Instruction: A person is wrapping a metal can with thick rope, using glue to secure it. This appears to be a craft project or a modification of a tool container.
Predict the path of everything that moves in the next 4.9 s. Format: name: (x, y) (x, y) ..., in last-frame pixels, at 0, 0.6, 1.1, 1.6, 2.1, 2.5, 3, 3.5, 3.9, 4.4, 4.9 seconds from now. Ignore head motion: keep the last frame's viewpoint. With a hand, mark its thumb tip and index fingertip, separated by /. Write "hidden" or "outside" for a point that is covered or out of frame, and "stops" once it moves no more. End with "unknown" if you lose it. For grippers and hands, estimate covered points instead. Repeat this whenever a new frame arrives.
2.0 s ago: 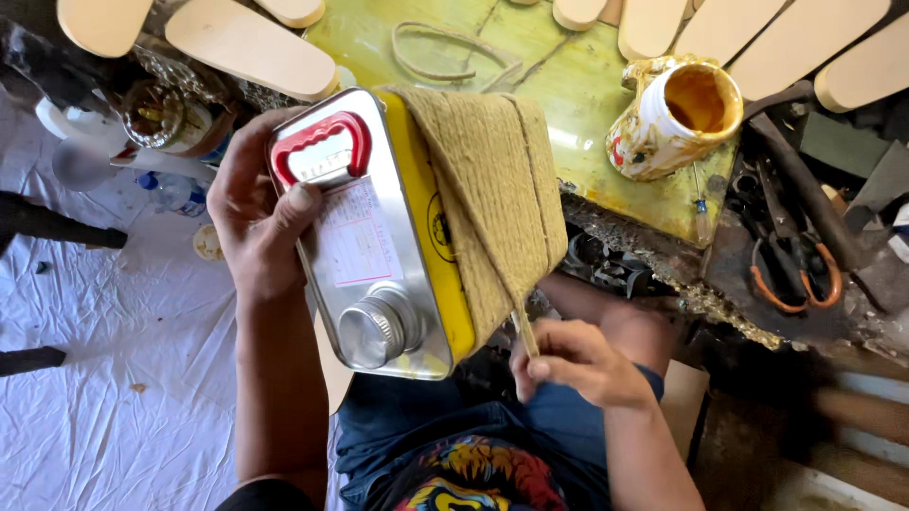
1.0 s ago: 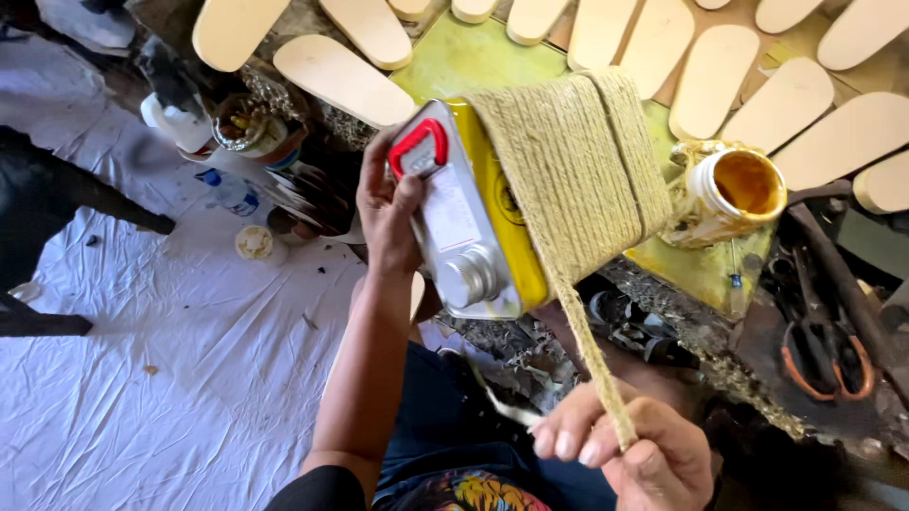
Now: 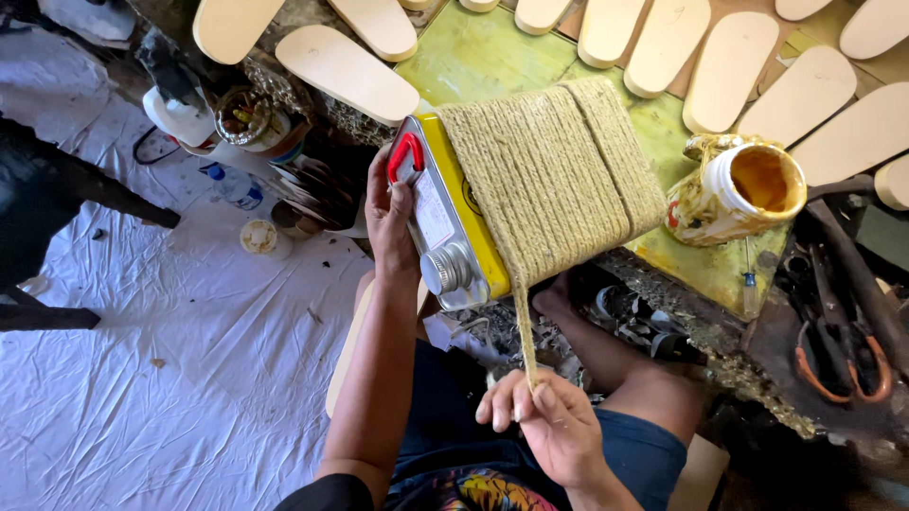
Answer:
rectangular metal can: (523, 189) (516, 189) (522, 185) (509, 164) (499, 151) (508, 143) (517, 134) (509, 93) (517, 91) (507, 94) (532, 99)
thick jute rope: (525, 338) (523, 323) (493, 304) (475, 285) (459, 274) (487, 271) (504, 260) (520, 229) (524, 237) (497, 208) (447, 262)
left hand: (399, 191)/(391, 151) (393, 191)/(386, 159) (400, 174)/(394, 145) (374, 182)/(381, 169) (370, 194)/(379, 184) (389, 176)/(388, 192) (400, 186)/(397, 190) (437, 165)/(365, 69) (460, 165)/outside (428, 85)/(395, 41) (349, 85)/(353, 68)
right hand: (545, 397)/(520, 427) (542, 366)/(519, 391) (483, 316)/(460, 336) (474, 292)/(447, 303) (460, 273)/(437, 284) (495, 253)/(470, 267) (514, 247)/(486, 257) (547, 181)/(515, 209) (550, 181)/(530, 215) (500, 236)/(474, 253) (460, 302)/(447, 326)

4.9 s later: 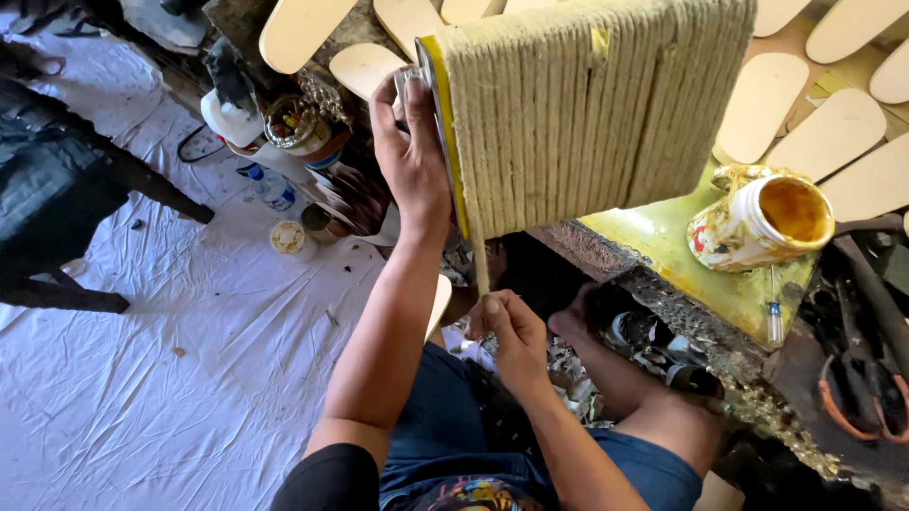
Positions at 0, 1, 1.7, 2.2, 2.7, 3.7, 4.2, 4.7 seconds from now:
rectangular metal can: (575, 114) (552, 180) (506, 175) (517, 179) (515, 187) (559, 406) (543, 384) (541, 362)
thick jute rope: (480, 263) (528, 205) (442, 231) (425, 243) (418, 254) (565, 271) (579, 294) (600, 338)
left hand: (411, 90)/(412, 76) (396, 174)/(422, 169) (401, 235)/(420, 230) (397, 256)/(418, 248) (459, 226)/(482, 216) (523, 387)/(541, 323) (525, 398)/(541, 342) (538, 383)/(546, 337)
right hand: (490, 301)/(475, 323) (532, 292)/(538, 259) (541, 261)/(544, 255) (550, 247)/(562, 257) (583, 253)/(609, 272) (612, 252)/(610, 247) (636, 294)/(629, 285) (618, 344)/(628, 348)

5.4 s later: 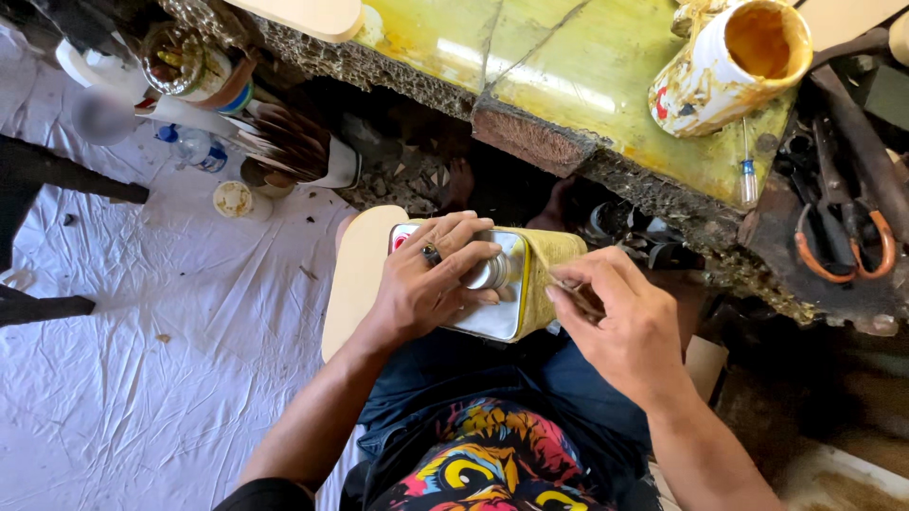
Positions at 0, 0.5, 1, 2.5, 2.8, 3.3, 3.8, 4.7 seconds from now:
rectangular metal can: (497, 281) (480, 237) (478, 242) (509, 258) (509, 257) (528, 261) (518, 261) (536, 255)
thick jute rope: (544, 267) (546, 259) (536, 289) (519, 332) (509, 337) (490, 325) (481, 336) (488, 353)
left hand: (502, 293)/(497, 247) (460, 250)/(439, 205) (448, 249)/(429, 209) (444, 259)/(425, 230) (438, 254)/(420, 226) (435, 239)/(426, 224) (432, 244)/(420, 238) (430, 260)/(426, 264)
right hand: (553, 281)/(556, 273) (572, 302)/(576, 294) (584, 371)/(588, 351) (548, 418)/(556, 413) (526, 414)/(532, 408) (490, 393)/(499, 372) (488, 381)/(491, 362) (491, 364)/(486, 366)

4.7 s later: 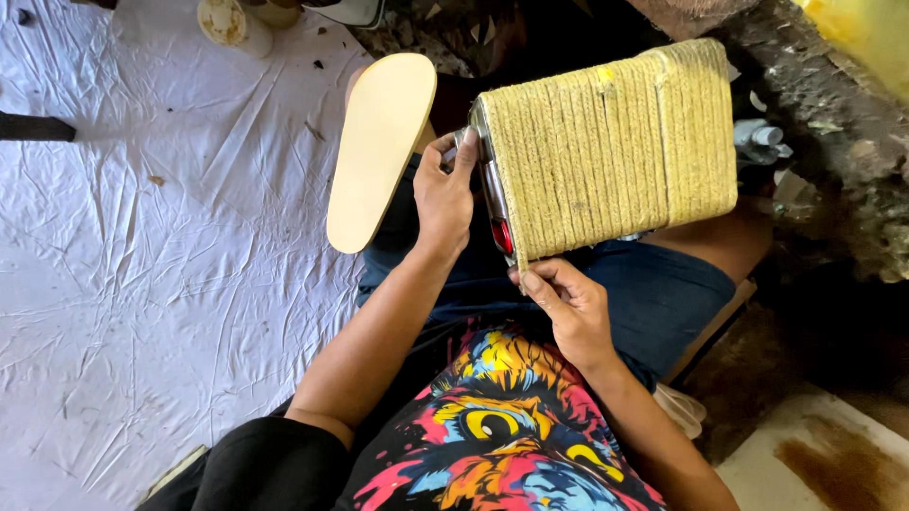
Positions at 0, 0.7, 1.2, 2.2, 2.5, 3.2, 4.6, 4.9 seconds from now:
rectangular metal can: (604, 149) (600, 150) (614, 157) (595, 157) (612, 175) (586, 203) (573, 206) (574, 200)
thick jute rope: (523, 263) (527, 275) (527, 266) (549, 265) (569, 291) (651, 247) (686, 134) (664, 158)
left hand: (467, 135)/(459, 139) (470, 140)/(463, 143) (472, 154)/(469, 163) (474, 184)/(476, 191) (483, 205)/(477, 207) (529, 260)/(486, 282) (623, 177)/(658, 117) (620, 165)/(647, 121)
right hand: (524, 276)/(517, 276) (527, 276)/(518, 285) (527, 276)/(521, 282) (544, 274)/(601, 232) (566, 306)/(618, 254) (651, 251)/(646, 237) (723, 152)/(725, 133) (692, 182)/(688, 169)

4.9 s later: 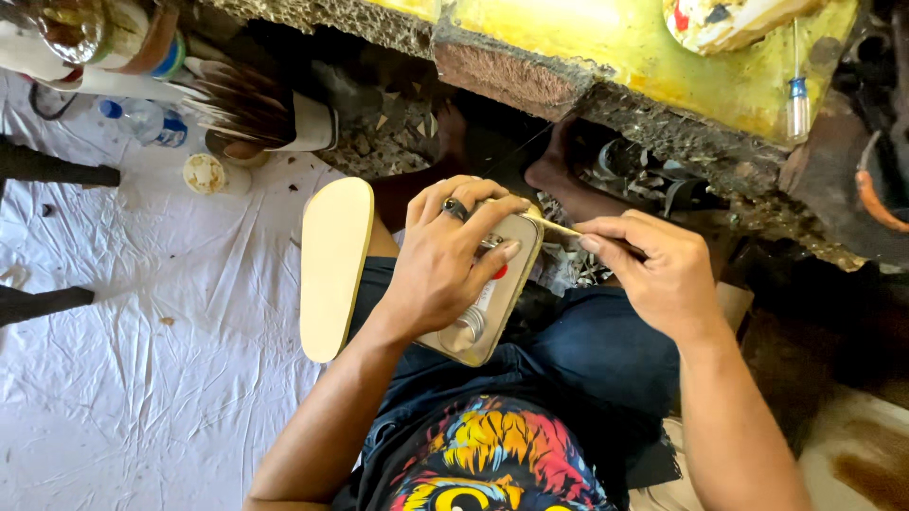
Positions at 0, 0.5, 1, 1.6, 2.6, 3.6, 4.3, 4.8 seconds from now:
rectangular metal can: (483, 284) (475, 262) (456, 243) (444, 229) (417, 214) (422, 216) stops
thick jute rope: (557, 227) (523, 243) (498, 257) (482, 252) (481, 253) (492, 259) stops
left hand: (513, 246)/(524, 205) (491, 214)/(501, 150) (470, 191)/(481, 157) (455, 180)/(484, 176) (489, 230)/(478, 241) (479, 244)/(475, 244) (482, 248)/(474, 252) (479, 250)/(472, 252)
right hand: (586, 242)/(580, 231) (522, 267)/(524, 242) (498, 292)/(497, 270) (485, 286)/(480, 258) (488, 266)/(483, 251) (502, 267)/(502, 270) (496, 270)/(520, 278) (491, 272)/(515, 282)

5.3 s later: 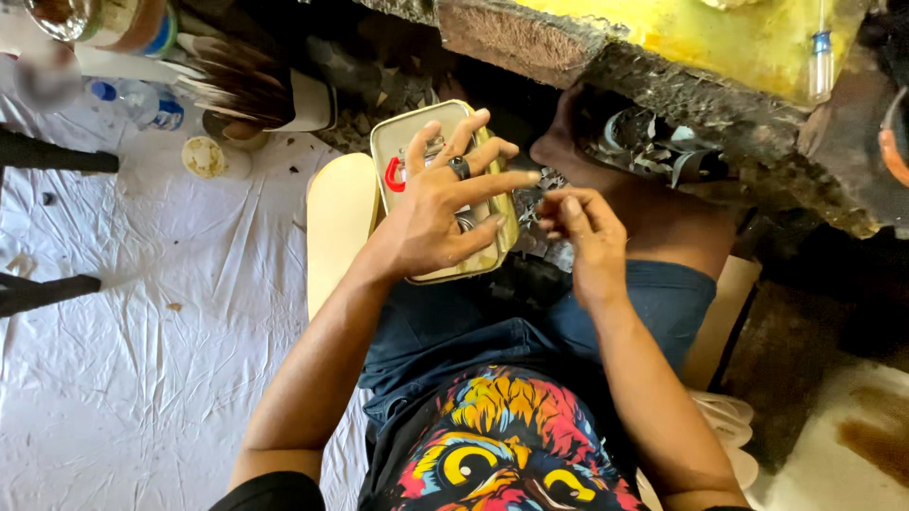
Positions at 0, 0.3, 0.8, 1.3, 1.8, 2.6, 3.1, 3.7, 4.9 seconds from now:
rectangular metal can: (443, 192) (445, 202) (487, 211) (532, 210) (550, 238) (581, 240) (589, 238) (593, 244) (569, 218)
thick jute rope: (508, 220) (507, 211) (512, 210) (539, 210) (558, 239) (589, 242) (643, 260) (647, 278) (638, 308)
left hand: (497, 218)/(530, 184) (490, 215)/(510, 126) (404, 192)/(349, 120) (372, 192)/(414, 173) (417, 191)/(470, 211) (478, 198)/(491, 205) (487, 198)/(502, 191) (482, 207)/(492, 165) (495, 199)/(462, 163)
right hand: (570, 197)/(552, 195) (540, 171)/(520, 179) (630, 211)/(586, 205) (791, 287)/(665, 197) (741, 264)/(679, 180) (741, 234)/(697, 219) (657, 252)/(667, 239) (675, 257)/(671, 270) (701, 324)/(695, 295)

